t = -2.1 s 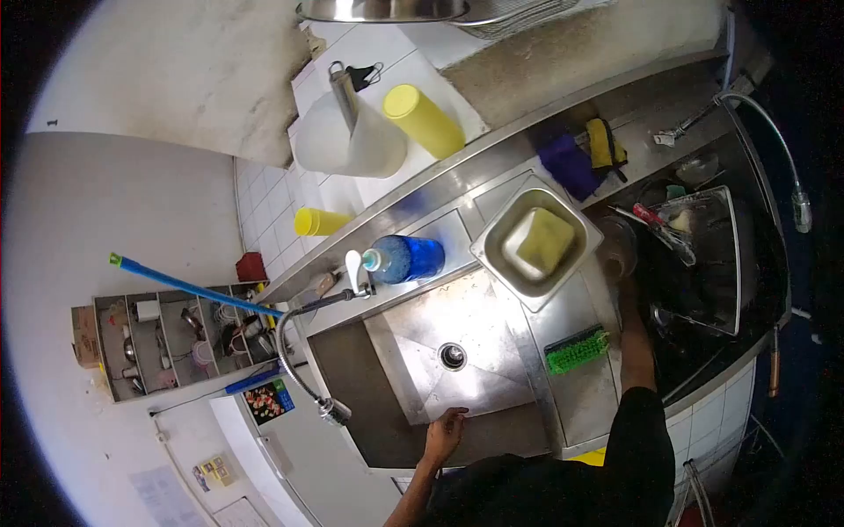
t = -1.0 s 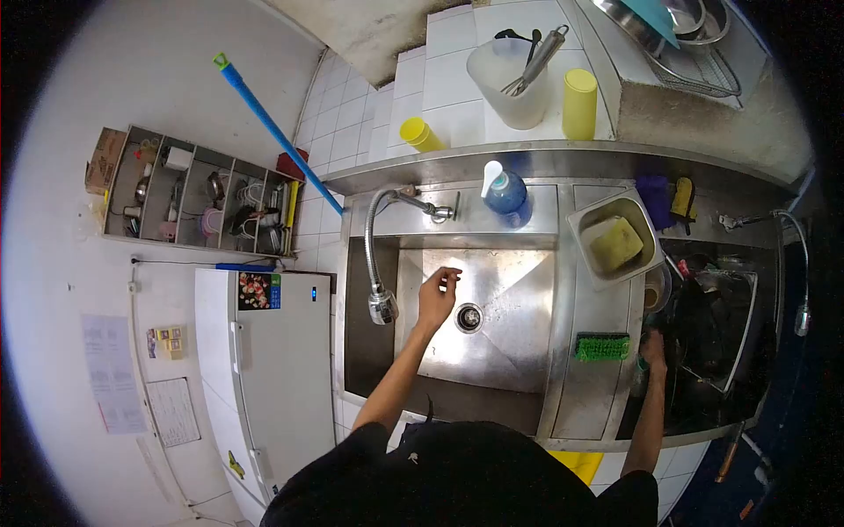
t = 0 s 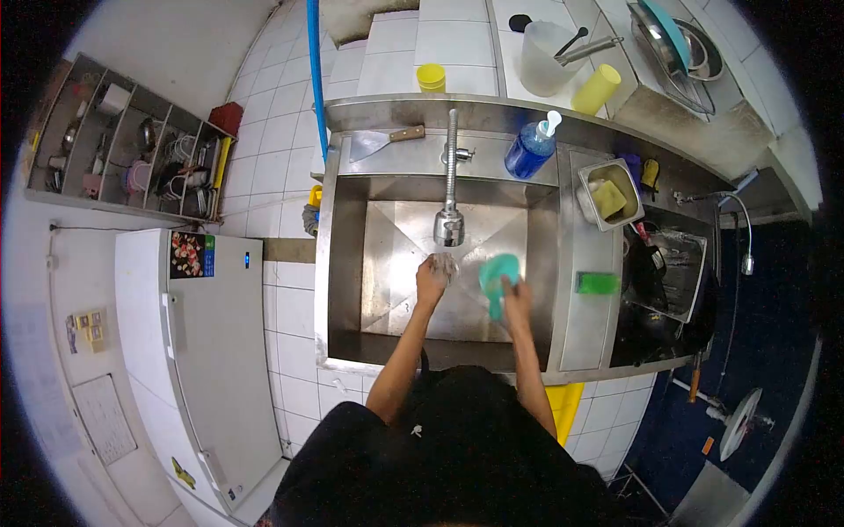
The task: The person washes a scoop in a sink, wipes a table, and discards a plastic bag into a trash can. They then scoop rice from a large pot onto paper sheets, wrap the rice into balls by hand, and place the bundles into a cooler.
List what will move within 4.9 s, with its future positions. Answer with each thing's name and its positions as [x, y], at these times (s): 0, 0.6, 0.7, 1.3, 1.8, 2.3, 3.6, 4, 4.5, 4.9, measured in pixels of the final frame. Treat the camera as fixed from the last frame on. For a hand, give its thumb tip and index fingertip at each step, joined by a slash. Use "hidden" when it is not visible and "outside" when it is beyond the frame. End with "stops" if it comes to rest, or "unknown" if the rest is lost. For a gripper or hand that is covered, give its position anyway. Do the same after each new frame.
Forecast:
teal plastic scoop: [497, 279] [444, 297] [447, 300] [461, 288] [454, 287] [456, 283] hidden [478, 269] [499, 230] [526, 178]
yellow sponge: [608, 199] [608, 199] [608, 199] [608, 199] [608, 199] [608, 199] [609, 198] [580, 196] [581, 82] [579, 102]
left hand: [452, 258]/[457, 259] [432, 281]/[435, 286] [430, 285]/[433, 290] [444, 259]/[448, 270] [436, 261]/[446, 268] [454, 265]/[457, 272] [609, 205]/[614, 188] [573, 190]/[572, 185] [575, 86]/[558, 65] [578, 111]/[563, 96]
right hand: [506, 276]/[505, 275] [437, 295]/[454, 286] [435, 296]/[454, 289] [480, 265]/[467, 270] [471, 254]/[460, 261] [474, 272]/[451, 282] [457, 303]/[462, 289] [493, 282]/[492, 273] [513, 225]/[502, 223] [531, 179]/[521, 171]

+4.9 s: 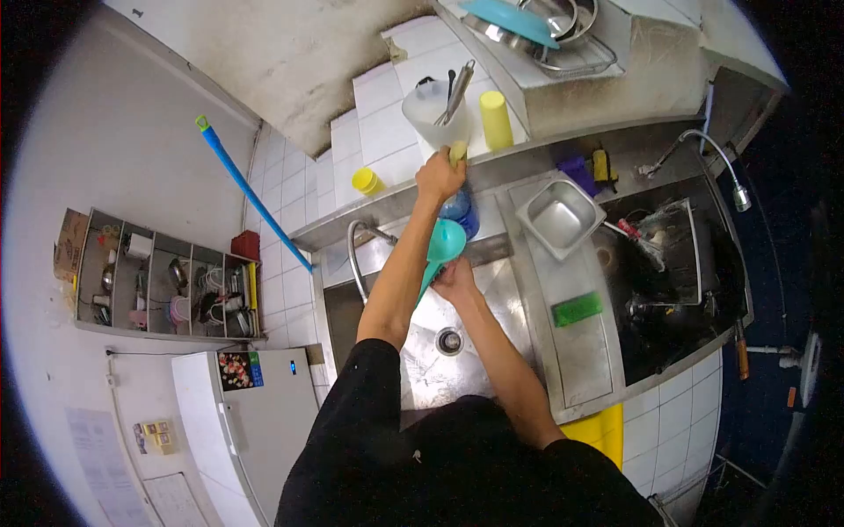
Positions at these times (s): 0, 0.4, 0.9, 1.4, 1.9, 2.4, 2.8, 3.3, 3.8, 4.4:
teal plastic scoop: [443, 248] [450, 263] [451, 354] [431, 347] [435, 348] [422, 352] [418, 353] [439, 338] [428, 352] [423, 358]
yellow sponge: [456, 154] [413, 154] [445, 355] [416, 357] [389, 347] [398, 348] [403, 355] [410, 365] [406, 362] [402, 360]
left hand: [464, 161]/[450, 153] [429, 156]/[407, 149] [458, 369]/[449, 355] [431, 354]/[422, 349] [393, 342]/[398, 343] [398, 351]/[392, 338] [402, 357]/[394, 341] [416, 363]/[408, 357] [403, 355]/[406, 357] [411, 360]/[408, 356]
right hand: [449, 245]/[436, 244] [465, 257]/[455, 258] [463, 340]/[448, 343] [442, 336]/[429, 341] [443, 330]/[429, 333] [411, 331]/[409, 331] [419, 330]/[419, 336] [453, 326]/[442, 327] [431, 336]/[415, 341] [424, 350]/[418, 357]

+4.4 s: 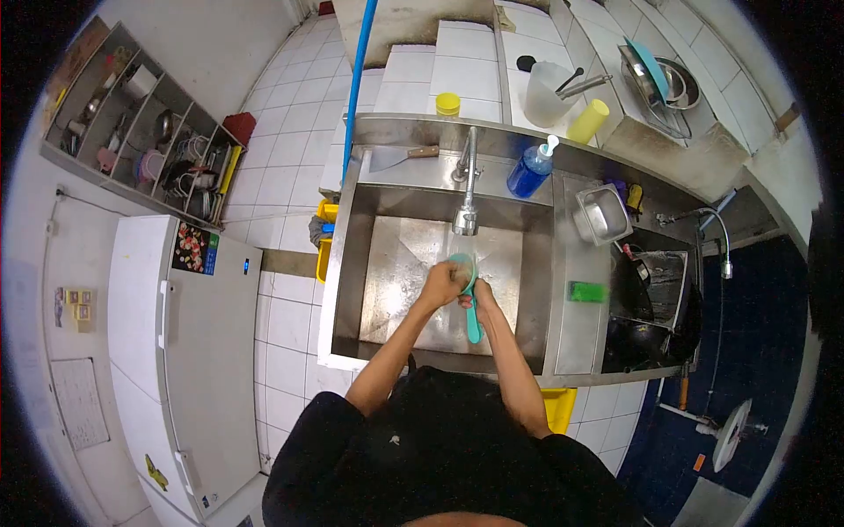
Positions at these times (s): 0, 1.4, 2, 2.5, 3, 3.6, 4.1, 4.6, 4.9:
teal plastic scoop: [466, 282] [463, 271] [475, 282] [479, 280] [464, 288] [458, 294] [455, 295] [478, 300] [502, 308]
yellow sponge: [459, 274] [448, 278] [458, 252] [452, 261] [479, 285] hidden hidden [474, 280] [600, 223]
left hand: [463, 278]/[459, 274] [464, 276]/[457, 274] [480, 252]/[475, 250] [466, 254]/[466, 257] [494, 286]/[495, 279] [478, 281]/[479, 282] [470, 284]/[470, 283] [495, 278]/[498, 275] [614, 224]/[611, 218]
right hand: [468, 275]/[463, 279] [485, 249]/[483, 262] [493, 254]/[486, 266] [492, 268]/[492, 269] [486, 278]/[469, 280] [474, 273]/[462, 279] [474, 277]/[462, 280] [500, 289]/[486, 296] [523, 296]/[507, 303]

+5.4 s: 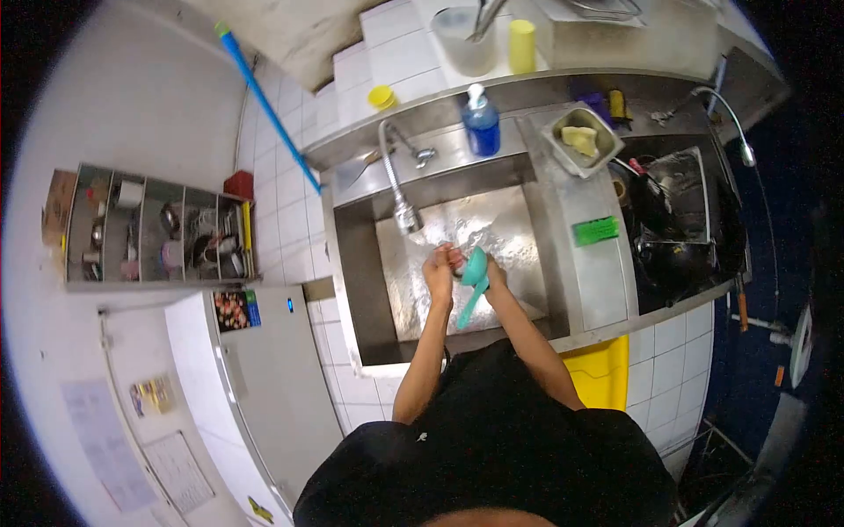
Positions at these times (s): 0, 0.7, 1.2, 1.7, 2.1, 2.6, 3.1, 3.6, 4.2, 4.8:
teal plastic scoop: [475, 274] [428, 281] [416, 263] [446, 245] [440, 249] [429, 224] [445, 260] [444, 272] [436, 269] [445, 259]
left hand: [445, 245]/[455, 241] [420, 287]/[420, 290] [399, 265]/[401, 259] [441, 264]/[434, 254] [431, 257]/[443, 260] [423, 228]/[434, 231] [427, 272]/[440, 279] [432, 281]/[444, 287] [431, 281]/[441, 286] [429, 281]/[418, 275]
right hand: [487, 252]/[477, 260] [450, 267]/[442, 276] [422, 278]/[432, 270] [466, 252]/[462, 256] [476, 271]/[470, 276] [446, 266]/[439, 261] [461, 273]/[457, 277] [455, 266]/[442, 276] [456, 260]/[441, 268] [462, 253]/[447, 250]

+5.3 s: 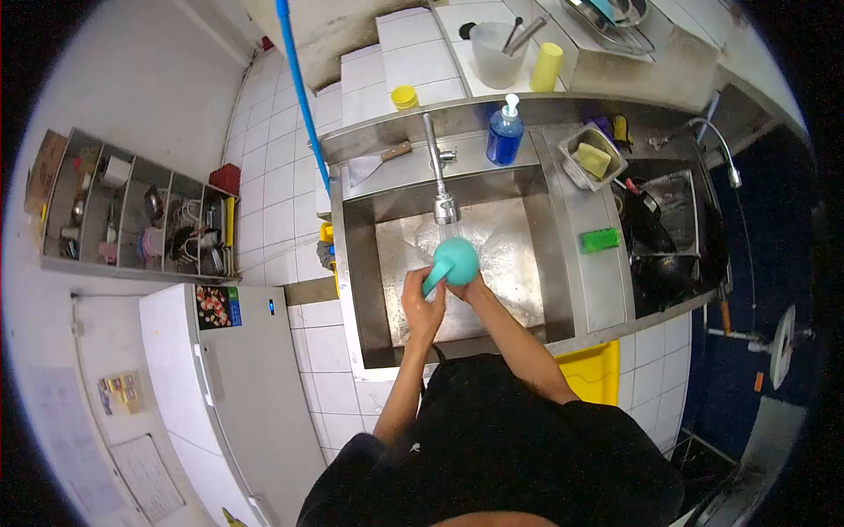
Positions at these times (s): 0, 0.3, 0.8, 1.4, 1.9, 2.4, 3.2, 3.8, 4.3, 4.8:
teal plastic scoop: [454, 262] [441, 266] [458, 269] [421, 273] [460, 260] [453, 256] [449, 290] [396, 325] [525, 399] [619, 443]
left hand: [441, 277]/[434, 268] [430, 272]/[441, 268] [451, 281]/[463, 282] [409, 283]/[410, 275] [447, 270]/[459, 269] [448, 262]/[460, 257] [447, 294]/[442, 283] [393, 332]/[386, 328] [474, 379]/[461, 374] [544, 419]/[534, 414]
right hand: [461, 251]/[443, 252] [456, 253]/[444, 261] [475, 268]/[460, 271] [457, 251]/[446, 250] [494, 245]/[484, 246] [461, 160]/[461, 151] [497, 225]/[500, 232] [536, 441]/[536, 440] [464, 514]/[460, 511] outside

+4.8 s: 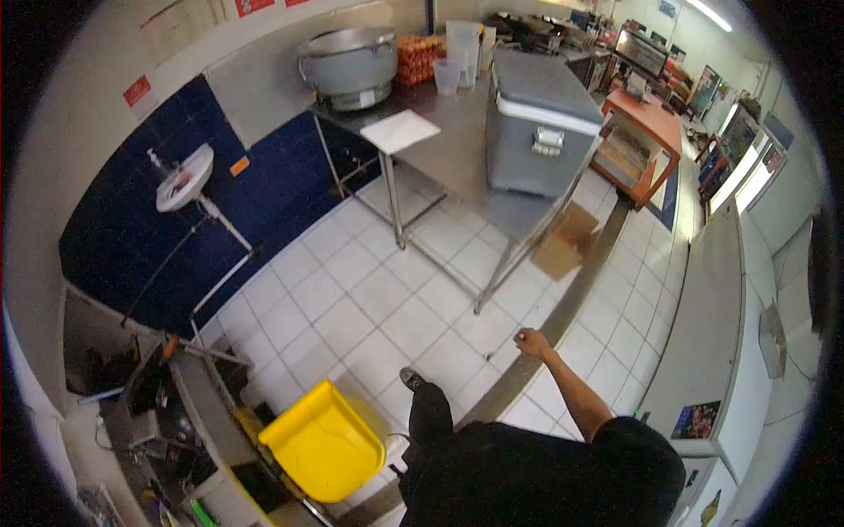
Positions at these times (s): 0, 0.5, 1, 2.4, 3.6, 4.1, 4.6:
teal plastic scoop: [309, 390] [309, 256] [331, 161] [395, 101] stops
gray cooler with hinged lid: [538, 129] [536, 113] [535, 106] [505, 100] [475, 93] stops
left hand: [334, 493]/[338, 501] [306, 265]/[309, 273] [338, 167]/[339, 172] [411, 118]/[415, 116] [392, 122]/[395, 122] [380, 120]/[374, 124] [389, 119]/[393, 115]
right hand: [518, 340]/[519, 338] [494, 91]/[493, 82] [498, 87]/[490, 72] [480, 73]/[490, 74] [401, 125]/[411, 121] [394, 121]/[402, 118] [393, 122]/[398, 117]

